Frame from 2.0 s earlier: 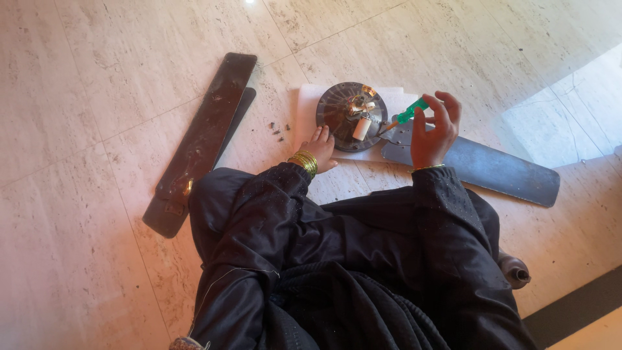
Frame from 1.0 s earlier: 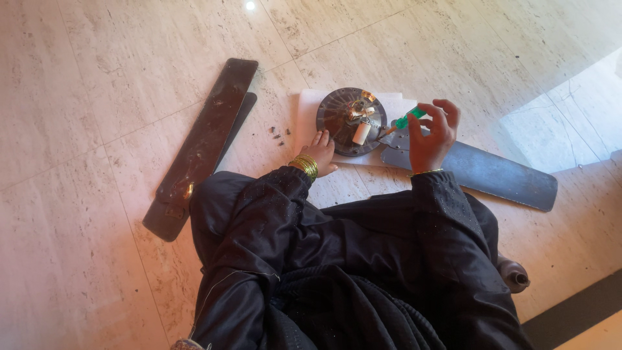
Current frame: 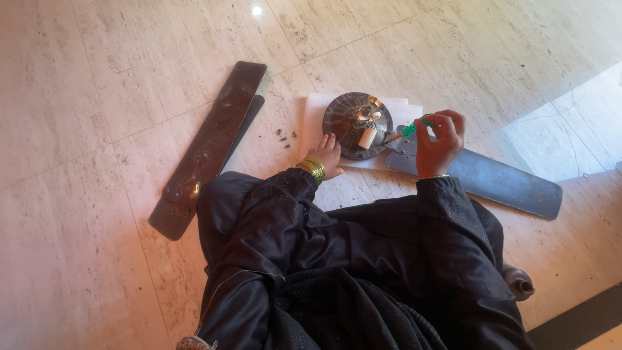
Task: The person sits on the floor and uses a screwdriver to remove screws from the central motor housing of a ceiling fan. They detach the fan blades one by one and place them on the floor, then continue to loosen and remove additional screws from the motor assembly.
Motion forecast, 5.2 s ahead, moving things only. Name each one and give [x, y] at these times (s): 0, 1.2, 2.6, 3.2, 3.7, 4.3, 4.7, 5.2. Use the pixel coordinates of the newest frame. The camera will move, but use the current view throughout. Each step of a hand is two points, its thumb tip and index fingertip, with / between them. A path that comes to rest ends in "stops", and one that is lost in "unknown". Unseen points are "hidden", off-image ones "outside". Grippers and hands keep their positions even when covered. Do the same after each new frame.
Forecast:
right hand: [416, 120]/[424, 119] [429, 118]/[431, 109] [421, 120]/[430, 115] [422, 121]/[432, 109] [415, 122]/[424, 119] [426, 121]/[430, 117] [428, 121]/[429, 115] [426, 120]/[430, 110]

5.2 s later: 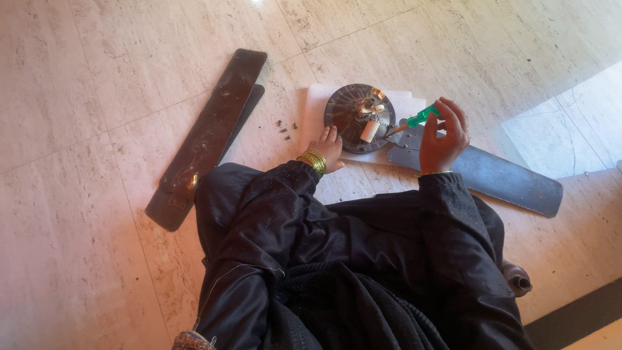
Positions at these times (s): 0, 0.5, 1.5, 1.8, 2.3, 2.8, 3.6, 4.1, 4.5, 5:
right hand: [431, 112]/[435, 103] [428, 113]/[435, 112] [423, 115]/[429, 103] [434, 112]/[431, 105] [444, 114]/[445, 97] [425, 112]/[438, 109] [438, 111]/[448, 109] [433, 112]/[443, 109] stops

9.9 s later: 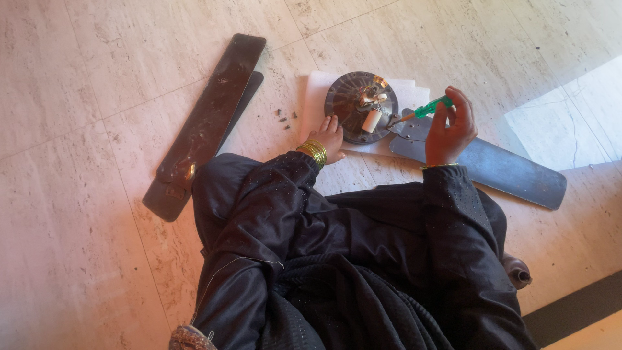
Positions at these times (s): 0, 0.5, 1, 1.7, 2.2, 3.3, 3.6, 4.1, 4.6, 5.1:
green-handled screwdriver: [420, 113] [422, 112] [421, 112] [423, 114] [425, 114] [391, 121] [389, 122] [414, 109] [435, 105] [429, 108]
small metal screw: [387, 128] [386, 127] [386, 127] [386, 128] [387, 126] [346, 137] [344, 139] hidden hidden hidden
left hand: [342, 157]/[339, 125] [342, 156]/[338, 126] [342, 156]/[338, 126] [342, 156]/[338, 125] [342, 156]/[339, 125] [350, 147]/[348, 133] [347, 145]/[346, 138] [287, 121]/[280, 121] [285, 124]/[275, 123] [323, 118]/[312, 120]
right hand: [443, 102]/[447, 90] [447, 104]/[449, 92] [441, 104]/[448, 92] [446, 103]/[454, 94] [449, 104]/[458, 95] [426, 108]/[432, 102] [424, 108]/[430, 103] [452, 100]/[459, 99] [461, 98]/[470, 98] [455, 100]/[464, 98]

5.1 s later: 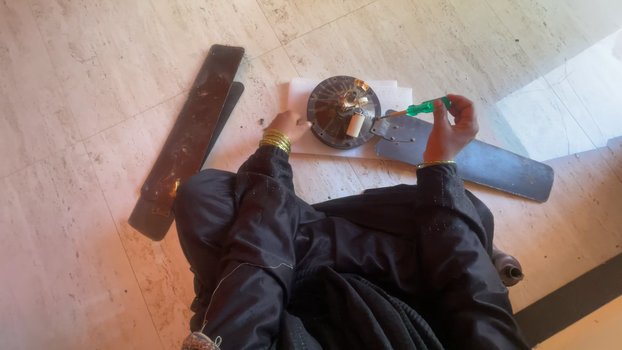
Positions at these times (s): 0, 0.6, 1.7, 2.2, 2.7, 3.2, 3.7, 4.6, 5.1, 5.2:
green-handled screwdriver: [413, 110] [404, 110] [399, 107] [397, 110] [398, 112] [398, 114] [401, 108] [405, 109] stops
left hand: [309, 123]/[298, 126] [320, 137]/[305, 121] stops
right hand: [438, 100]/[447, 98] [417, 103]/[426, 97] [414, 101]/[416, 92] [405, 105]/[413, 101] [405, 103]/[417, 102] [403, 104]/[416, 104] [413, 100]/[423, 90] [427, 104]/[426, 93] stops

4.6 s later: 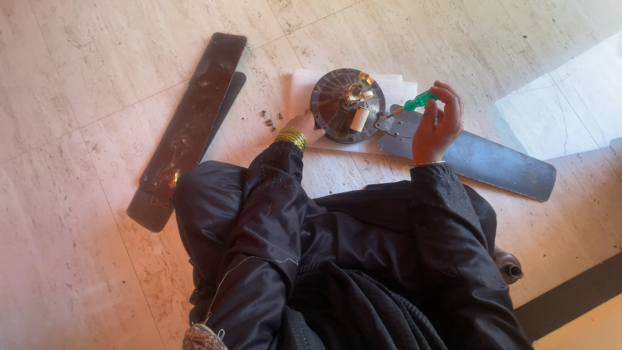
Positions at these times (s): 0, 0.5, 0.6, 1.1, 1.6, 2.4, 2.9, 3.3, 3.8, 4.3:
green-handled screwdriver: [410, 105] [410, 106] [410, 109] [389, 122] [377, 159] [345, 159] stops
right hand: [432, 101]/[432, 90] [431, 100]/[429, 93] [431, 100]/[429, 92] [416, 96]/[419, 93] [399, 102]/[399, 100] [386, 119]/[390, 114] [380, 115]/[387, 117] [383, 115]/[380, 112] [380, 113]/[386, 116] [379, 113]/[386, 113]

